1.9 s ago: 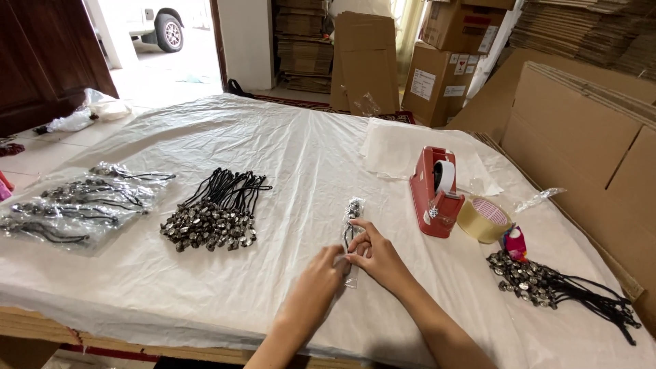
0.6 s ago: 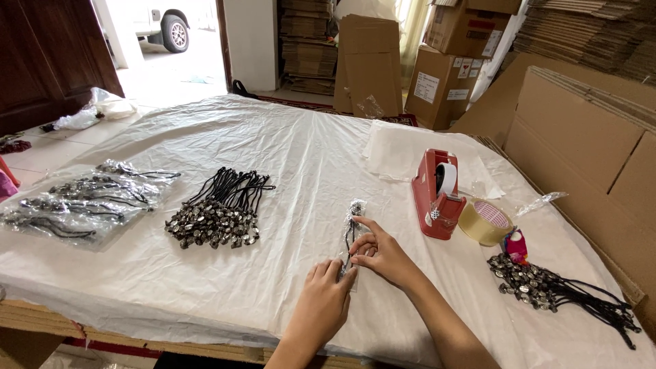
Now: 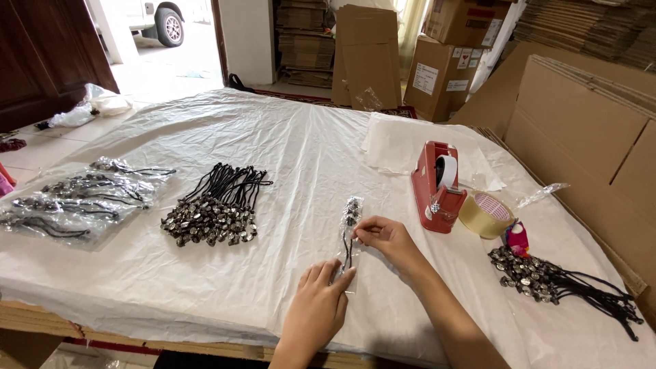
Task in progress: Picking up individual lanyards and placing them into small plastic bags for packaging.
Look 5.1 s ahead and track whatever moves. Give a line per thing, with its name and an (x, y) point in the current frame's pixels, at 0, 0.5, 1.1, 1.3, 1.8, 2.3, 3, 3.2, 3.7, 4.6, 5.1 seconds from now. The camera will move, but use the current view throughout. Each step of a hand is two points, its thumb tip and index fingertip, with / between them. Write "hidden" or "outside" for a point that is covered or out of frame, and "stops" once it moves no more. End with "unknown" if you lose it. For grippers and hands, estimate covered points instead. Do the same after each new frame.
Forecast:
clear plastic bag containing a beaded lanyard: (350, 241) (349, 243) (348, 241) (346, 241) (347, 239) (347, 241) (350, 243) (349, 242) (347, 239) (296, 267) (329, 254)
left hand: (342, 292)/(353, 270) (341, 293)/(352, 270) (338, 293)/(352, 270) (339, 294)/(351, 269) (338, 293)/(353, 267) (341, 293)/(353, 268) (343, 293)/(355, 269) (344, 294)/(354, 271) (360, 298)/(354, 271) (264, 248)/(272, 244) (242, 272)/(280, 276)
right hand: (357, 234)/(355, 229) (350, 237)/(350, 232) (353, 230)/(347, 214) (349, 237)/(347, 231) (341, 246)/(342, 250) (342, 251)/(344, 254) (343, 248)/(353, 244) (343, 247)/(351, 243) (354, 238)/(355, 238) (350, 280)/(325, 265) (365, 223)/(366, 209)

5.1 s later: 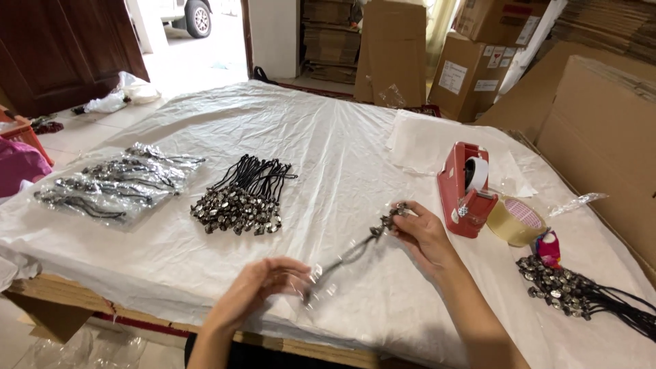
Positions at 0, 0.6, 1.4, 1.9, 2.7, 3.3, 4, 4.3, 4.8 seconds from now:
clear plastic bag containing a beaded lanyard: (357, 249) (320, 225) (154, 168) (143, 186) (156, 179) (145, 171) stops
narrow clear plastic bag: (571, 205) (571, 205) (571, 205) (571, 205) (571, 205) (571, 205) (571, 205) (571, 206) (587, 196)
left hand: (272, 261)/(307, 268) (309, 197)/(309, 179) (149, 169)/(128, 152) (143, 176)/(130, 163) (167, 168)/(157, 163) (255, 166)/(241, 131) (349, 210)/(348, 206) (353, 211)/(352, 212) (358, 211)/(360, 212)
right hand: (392, 221)/(393, 207) (385, 228)/(381, 223) (400, 261)/(395, 254) (399, 258)/(396, 256) (388, 250)/(384, 249) (384, 243)/(379, 233) (544, 199)/(541, 194) (504, 187)/(501, 199) (540, 164)/(536, 160)

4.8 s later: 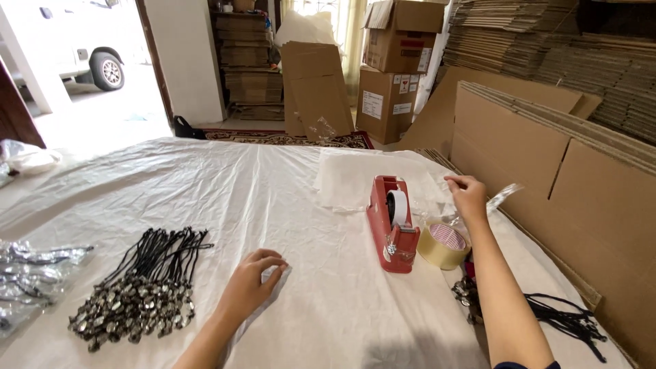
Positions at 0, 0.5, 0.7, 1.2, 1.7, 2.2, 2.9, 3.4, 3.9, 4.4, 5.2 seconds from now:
narrow clear plastic bag: (490, 205) (483, 212) (472, 187) (387, 204) (313, 293) (322, 294) (319, 289) (315, 277) (298, 271) (296, 267) (288, 284)
left hand: (283, 268)/(287, 267) (287, 273)/(291, 274) (289, 270)/(293, 271) (290, 255)/(302, 243) (313, 285)/(310, 248) (318, 291)/(321, 262) (301, 297)/(323, 269) (301, 281)/(310, 247) (288, 272)/(293, 238) (296, 282)/(286, 234) (293, 278)/(280, 252)
right hand: (448, 182)/(444, 179) (421, 217)/(433, 210) (442, 181)/(449, 173) (380, 184)/(399, 182) (315, 264)/(314, 237) (331, 239)/(324, 228) (336, 239)/(360, 209) (308, 265)/(311, 267) (304, 284)/(308, 275) (308, 281)/(309, 280) (296, 316)/(299, 297)

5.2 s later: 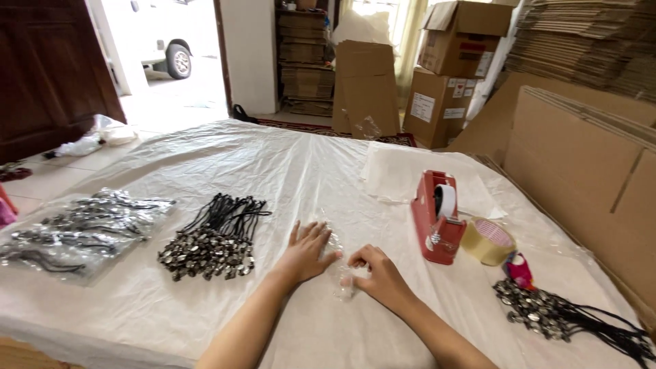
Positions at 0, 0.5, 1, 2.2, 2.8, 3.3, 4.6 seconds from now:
black cord lanyard with metal beads: hidden hidden hidden (229, 228) (226, 216) (224, 201) (306, 249)
left hand: (341, 253)/(330, 230) (336, 244)/(330, 225) (338, 237)/(329, 220) (233, 224)/(237, 225) (230, 203)/(227, 203) (219, 188)/(220, 186) (299, 207)/(302, 203)
right hand: (343, 284)/(347, 268) (347, 309)/(330, 281) (352, 315)/(332, 298) (359, 358)/(356, 312) (359, 360)/(358, 313) (359, 356)/(359, 312) (338, 239)/(340, 215)

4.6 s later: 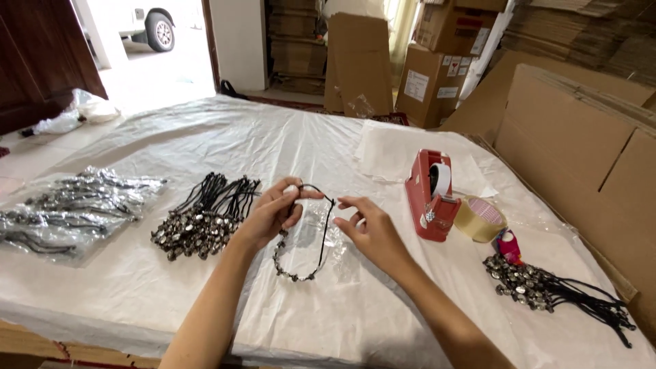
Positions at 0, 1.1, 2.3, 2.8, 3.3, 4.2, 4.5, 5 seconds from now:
narrow clear plastic bag: (328, 236) (328, 236) (344, 254) (337, 252) (334, 241) (317, 207) (318, 202) (306, 200)
black cord lanyard with metal beads: (302, 234) (357, 192) (356, 230) (372, 266) (377, 272) (398, 235) (394, 234) (398, 226)
left hand: (294, 190)/(298, 186) (318, 213)/(322, 198) (334, 221)/(335, 209) (347, 245)/(330, 230) (337, 225)/(332, 202) (346, 225)/(343, 223) (347, 215)/(348, 207) (338, 214)/(338, 209)
right hand: (336, 223)/(338, 198) (419, 158)/(421, 157) (339, 230)/(336, 213) (344, 273)/(336, 272) (353, 289)/(343, 285) (371, 222)/(366, 213) (365, 222)/(359, 212) (370, 212)/(366, 202)

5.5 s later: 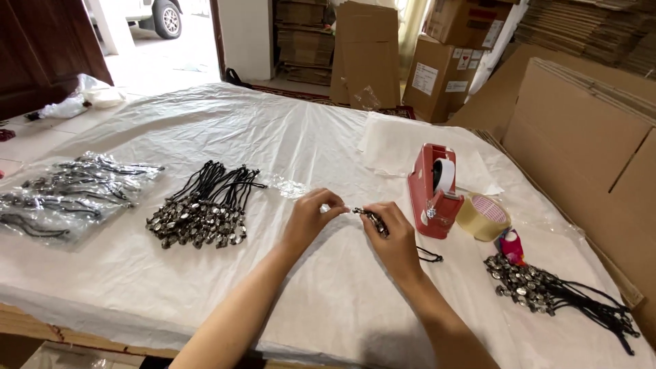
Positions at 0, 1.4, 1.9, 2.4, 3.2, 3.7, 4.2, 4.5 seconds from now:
narrow clear plastic bag: (302, 195) (308, 204) (312, 201) stops
black cord lanyard with metal beads: (390, 232) (397, 244) (392, 251) (392, 248) (389, 236) stops
left hand: (345, 212)/(342, 207) (357, 226)/(359, 217) (358, 228)/(365, 217) (358, 230)/(367, 214) (358, 229)/(364, 214) (354, 229)/(361, 204) (357, 230)/(362, 207) (361, 234)/(365, 209)
right hand: (360, 216)/(362, 209) (367, 224)/(367, 219) (369, 223)/(373, 217) (371, 220)/(378, 215) (366, 222)/(367, 219) stops

